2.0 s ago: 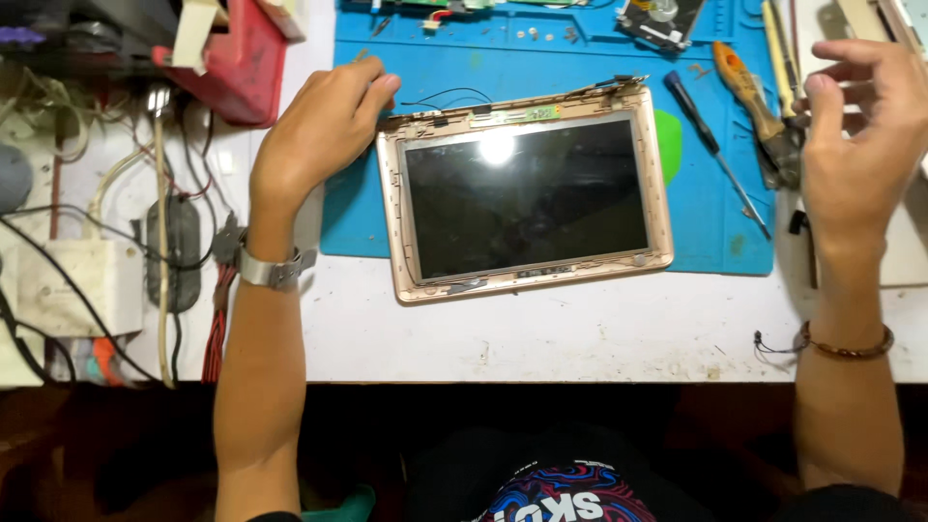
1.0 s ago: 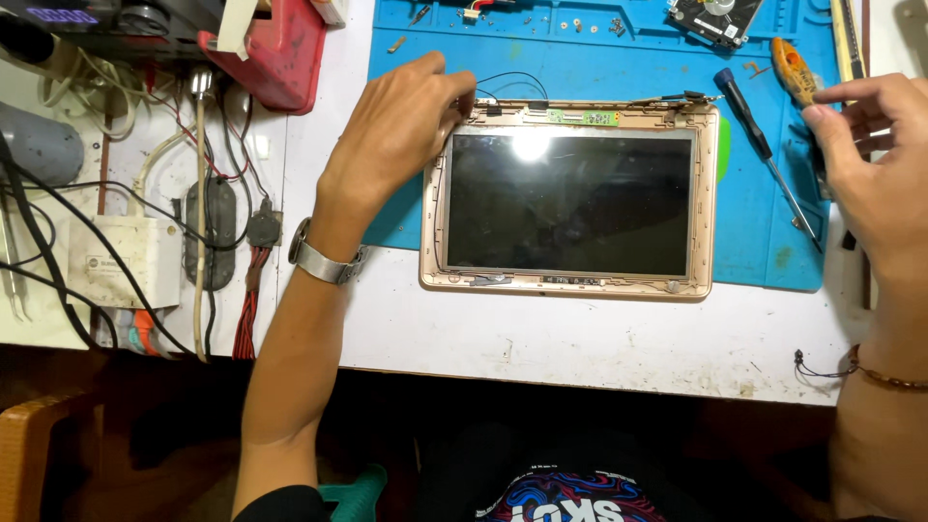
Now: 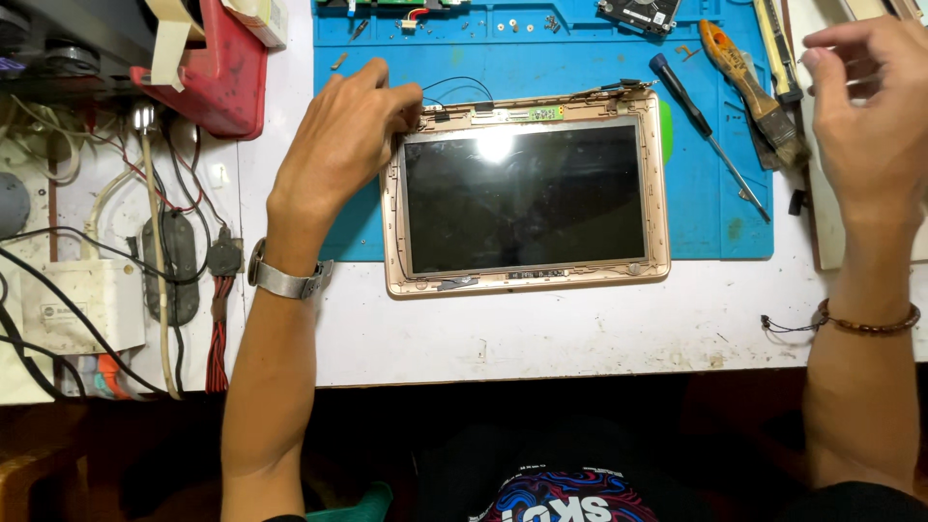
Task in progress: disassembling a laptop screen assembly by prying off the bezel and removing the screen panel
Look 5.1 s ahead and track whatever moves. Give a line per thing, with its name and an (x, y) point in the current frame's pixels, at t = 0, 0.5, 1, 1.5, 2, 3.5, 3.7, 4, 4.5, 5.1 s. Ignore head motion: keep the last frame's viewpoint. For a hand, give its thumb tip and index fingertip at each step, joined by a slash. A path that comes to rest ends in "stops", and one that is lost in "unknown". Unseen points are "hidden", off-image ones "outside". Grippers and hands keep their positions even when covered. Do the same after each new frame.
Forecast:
orange-handled paintbrush: (754, 94) (797, 44) (726, 11) (708, 79) stops
flat metal pry blade: (763, 146) (763, 146) (763, 146) (756, 112) (841, 189) (713, 265) (711, 265) (709, 265) (688, 298) (646, 310)
left hand: (392, 118)/(405, 123) (396, 121)/(400, 123) (407, 127)/(398, 119) (454, 115)/(416, 117) (565, 235)/(552, 209) (576, 274)/(589, 208) stops
right hand: (811, 51)/(813, 40) (781, 47)/(801, 22) outside/(739, 13) (750, 147)/(781, 114) (840, 176)/(858, 168) (679, 273)/(697, 259) (680, 272)/(691, 259) (679, 270)/(690, 259) (669, 301)/(674, 286) (647, 309)/(645, 305)

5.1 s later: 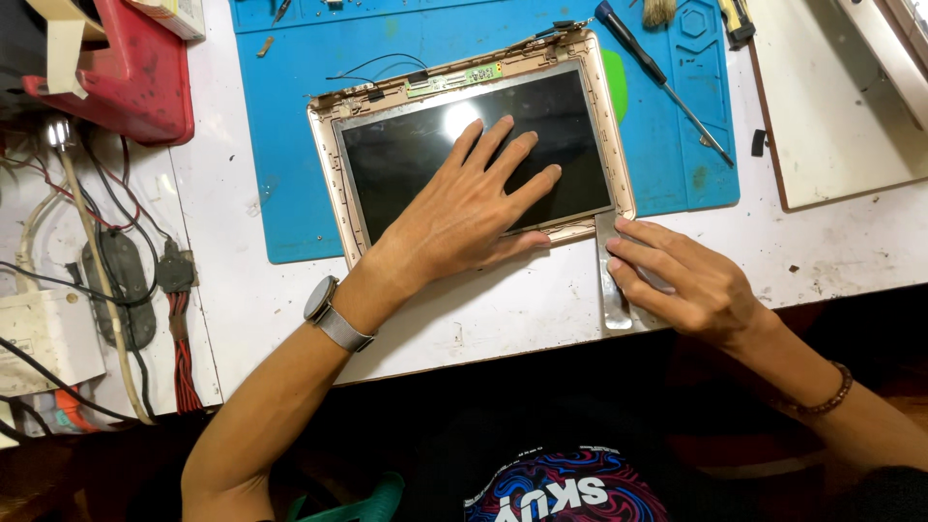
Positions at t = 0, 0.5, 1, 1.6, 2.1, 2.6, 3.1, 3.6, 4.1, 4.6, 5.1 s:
rose-gold laptop lid casing: (473, 157) (471, 151) (451, 152) stops
metal-backed LCD screen panel: (476, 161) (473, 156) (467, 129) (452, 35) (425, 32) (416, 30) (440, 35) (439, 26) (440, 76) (444, 100) (441, 104)
orange-handled paintbrush: (658, 12) (658, 12) (658, 12) (658, 12) (658, 12) (658, 12) (658, 12) (658, 12) (658, 12) (658, 12) outside
flat metal pry blade: (612, 271) (620, 259) (624, 242) (623, 235) (675, 159) (633, 178) stops
left hand: (549, 244)/(553, 171) (534, 216)/(562, 157) (469, 132)/(469, 142) (362, 12)/(333, 35) (247, 20)/(236, 52) (246, 63)/(253, 41) (243, 11)/(248, 11) outside/(238, 2) (304, 66)/(304, 75) (306, 93)/(304, 89) (312, 111)/(296, 86)
right hand: (618, 270)/(616, 266) (621, 257)/(626, 257) (626, 240)/(626, 235) (624, 225)/(630, 220) (684, 181)/(707, 96) (596, 16)/(602, 7) (603, 107)/(599, 74) (587, 18)/(605, 20) (575, 96)/(578, 78) (573, 111)/(579, 122) outside

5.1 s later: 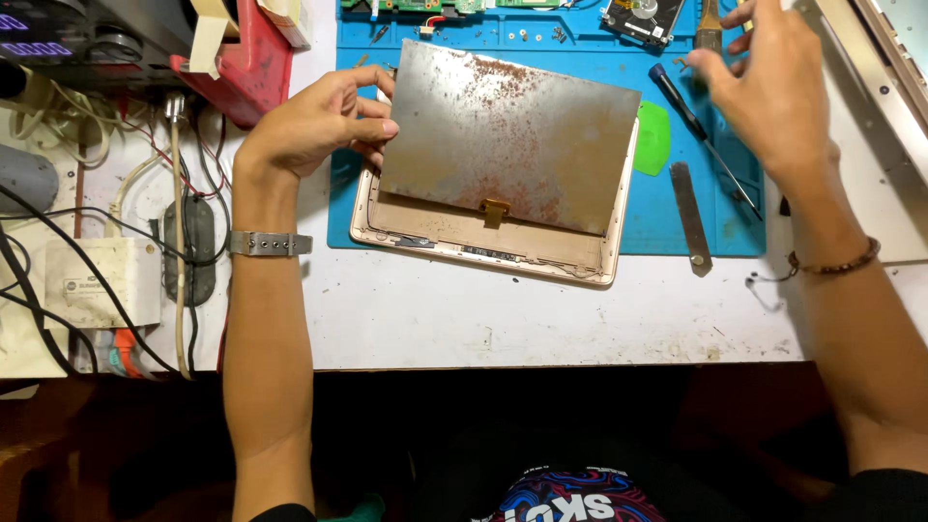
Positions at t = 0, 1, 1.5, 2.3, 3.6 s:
orange-handled paintbrush: (709, 29) (535, 123) (486, 96) (372, 187) (362, 300)
right hand: (691, 56)/(722, 31) (529, 113)/(526, 113) (500, 94)/(494, 86) (408, 165)/(406, 163) (469, 256)/(482, 253)

